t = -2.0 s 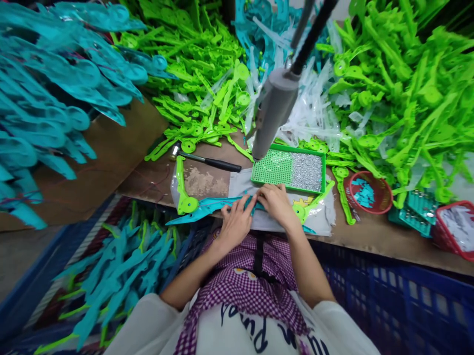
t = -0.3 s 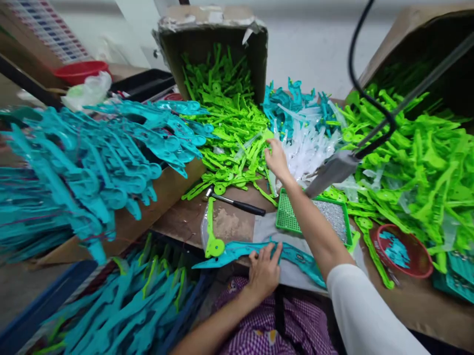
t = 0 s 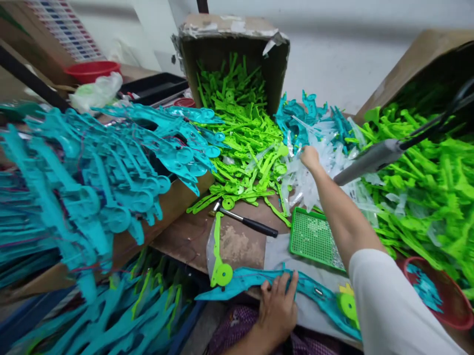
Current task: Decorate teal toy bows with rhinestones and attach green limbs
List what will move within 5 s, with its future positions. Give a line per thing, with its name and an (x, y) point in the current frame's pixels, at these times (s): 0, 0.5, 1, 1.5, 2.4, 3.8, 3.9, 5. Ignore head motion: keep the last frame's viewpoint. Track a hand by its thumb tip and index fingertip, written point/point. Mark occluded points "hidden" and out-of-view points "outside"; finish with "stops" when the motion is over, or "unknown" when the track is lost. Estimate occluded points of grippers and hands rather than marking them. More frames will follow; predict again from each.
teal bow body with green limbs: (281, 279) (280, 279) (283, 279) (283, 278) (282, 280) (285, 281) (285, 281) (281, 299)
teal bow cover half: hidden hidden (333, 103) (331, 176) (256, 190) (299, 278) (298, 277) (290, 290)
left hand: (293, 296)/(297, 273) (295, 297)/(297, 275) (292, 295)/(297, 273) (289, 295)/(296, 272) (297, 299)/(297, 274) (295, 300)/(295, 292) (297, 301)/(294, 294) (220, 291)/(220, 283)
right hand: (302, 152)/(299, 151) (306, 144)/(310, 142) (349, 130)/(344, 124) (336, 216)/(336, 208) (273, 178)/(264, 166) (333, 297)/(317, 264) (330, 296)/(315, 264) (320, 302)/(308, 267)

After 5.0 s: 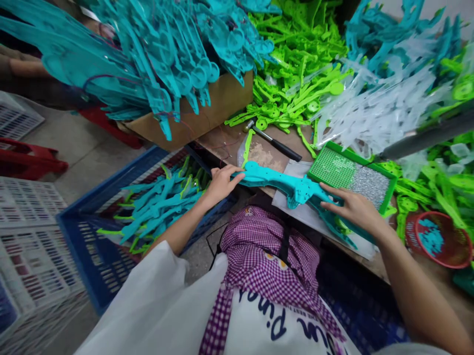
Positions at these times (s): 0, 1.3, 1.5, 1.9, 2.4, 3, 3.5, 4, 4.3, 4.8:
teal bow body with green limbs: (289, 194) (291, 193) (291, 192) (290, 192) (292, 193) (298, 195) (297, 193) (298, 191) stops
left hand: (244, 174)/(245, 173) (245, 182)/(243, 173) (244, 183)/(244, 175) (242, 183)/(242, 177) (248, 184)/(243, 175) (249, 182)/(243, 174) (246, 182)/(243, 170) (292, 190)/(302, 181) stops
right hand: (322, 202)/(320, 183) (322, 201)/(320, 184) (321, 201)/(319, 184) (318, 201)/(317, 186) (320, 202)/(319, 190) (353, 234)/(353, 214) (349, 232)/(349, 214) (346, 257)/(350, 242) (313, 221)/(311, 205) (332, 223)/(332, 210)

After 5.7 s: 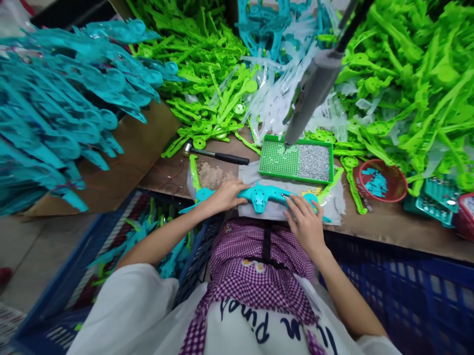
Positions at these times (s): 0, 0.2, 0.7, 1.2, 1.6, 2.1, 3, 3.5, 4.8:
gray electric screwdriver: (313, 96) (313, 96) (313, 96) (313, 96) (313, 96) (313, 96) (313, 96) (313, 96) (307, 107)
left hand: (248, 200)/(254, 187) (250, 200)/(255, 187) (184, 213)/(180, 212) (207, 209)/(207, 210) (206, 207)/(206, 209) (209, 204)/(208, 207) (246, 197)/(250, 188) stops
right hand: (284, 211)/(282, 197) (258, 211)/(255, 195) (259, 211)/(255, 196) (259, 212)/(255, 196) (259, 211)/(254, 196) (260, 210)/(255, 195) (262, 211)/(255, 196) (293, 145)/(301, 120) (292, 108)/(288, 117)

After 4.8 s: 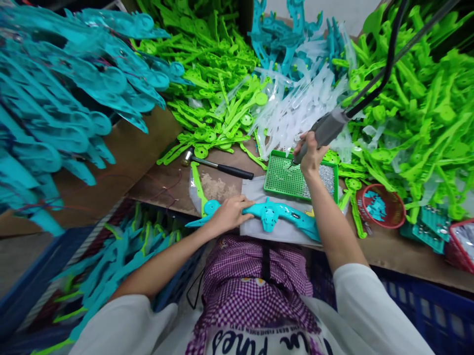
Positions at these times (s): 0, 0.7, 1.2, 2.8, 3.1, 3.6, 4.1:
teal bow body with green limbs: (267, 214) (266, 215) (265, 216) (266, 215) (266, 215) (267, 216) (291, 226)
teal bow cover half: (269, 213) (268, 214) (268, 216) (268, 214) (269, 214) (269, 215) (294, 225)
gray electric screwdriver: (323, 132) (315, 180) (286, 185) (362, 183) (322, 212) (320, 188) (318, 163)
left hand: (253, 215)/(257, 204) (253, 216)/(257, 205) (254, 216)/(257, 206) (258, 217)/(260, 204) (257, 218)/(260, 204) (256, 218)/(259, 204) (306, 202)/(297, 165)
right hand: (310, 132)/(301, 139) (297, 191)/(283, 183) (262, 194)/(263, 197) (347, 184)/(314, 178) (308, 226)/(287, 212) unknown

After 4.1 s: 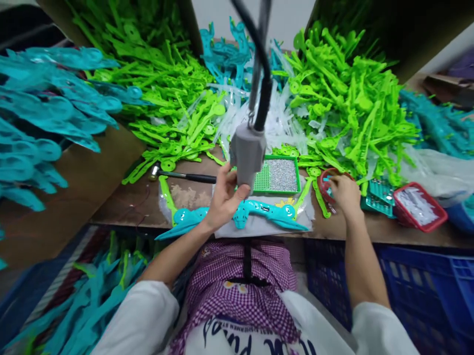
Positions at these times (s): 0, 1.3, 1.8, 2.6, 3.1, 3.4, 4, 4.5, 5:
gray electric screwdriver: (247, 156) (252, 125) (260, 136) (262, 139) (263, 140) (267, 141) (288, 137) (286, 129) (293, 127)
left hand: (248, 190)/(238, 161) (254, 156)/(243, 141) (258, 166)/(250, 150) (259, 167)/(251, 151) (259, 168)/(252, 154) (260, 172)/(256, 157) (231, 219)/(235, 205) stops
right hand: (324, 180)/(322, 178) (266, 205)/(259, 209) (263, 204)/(260, 207) (264, 210)/(259, 205) (264, 210)/(261, 204) (271, 186)/(274, 163) (269, 146)/(272, 137) (275, 131)/(271, 136) (283, 127)/(275, 130)

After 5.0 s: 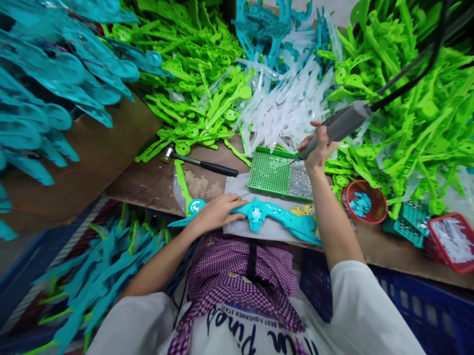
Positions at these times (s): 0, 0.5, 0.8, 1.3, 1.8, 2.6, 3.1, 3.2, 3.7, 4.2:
teal bow body with green limbs: (255, 213) (254, 215) (253, 215) (253, 213) (254, 214) (253, 215) (252, 216) (252, 215) (253, 217) (242, 220)
teal bow cover half: (256, 213) (256, 214) (254, 214) (254, 213) (255, 214) (255, 214) (254, 215) (254, 214) (254, 217) (245, 219)
gray electric screwdriver: (338, 126) (321, 193) (306, 196) (344, 145) (322, 130) (338, 202) (319, 198) (317, 197) (350, 207) (318, 181)
left hand: (245, 216)/(250, 203) (245, 217)/(250, 203) (244, 218)/(250, 203) (245, 217)/(249, 203) (245, 217)/(250, 203) (245, 217)/(250, 203) (245, 217)/(250, 204) (244, 217)/(250, 204) (245, 217)/(250, 204) (192, 199)/(190, 188)
right hand: (326, 125)/(312, 125) (298, 202)/(286, 192) (288, 202)/(282, 197) (323, 153)/(305, 151) (308, 130)/(298, 136) (321, 208)/(300, 196) (305, 203)/(289, 194) (302, 203)/(290, 197) (326, 202)/(308, 188) (302, 180)/(302, 176)

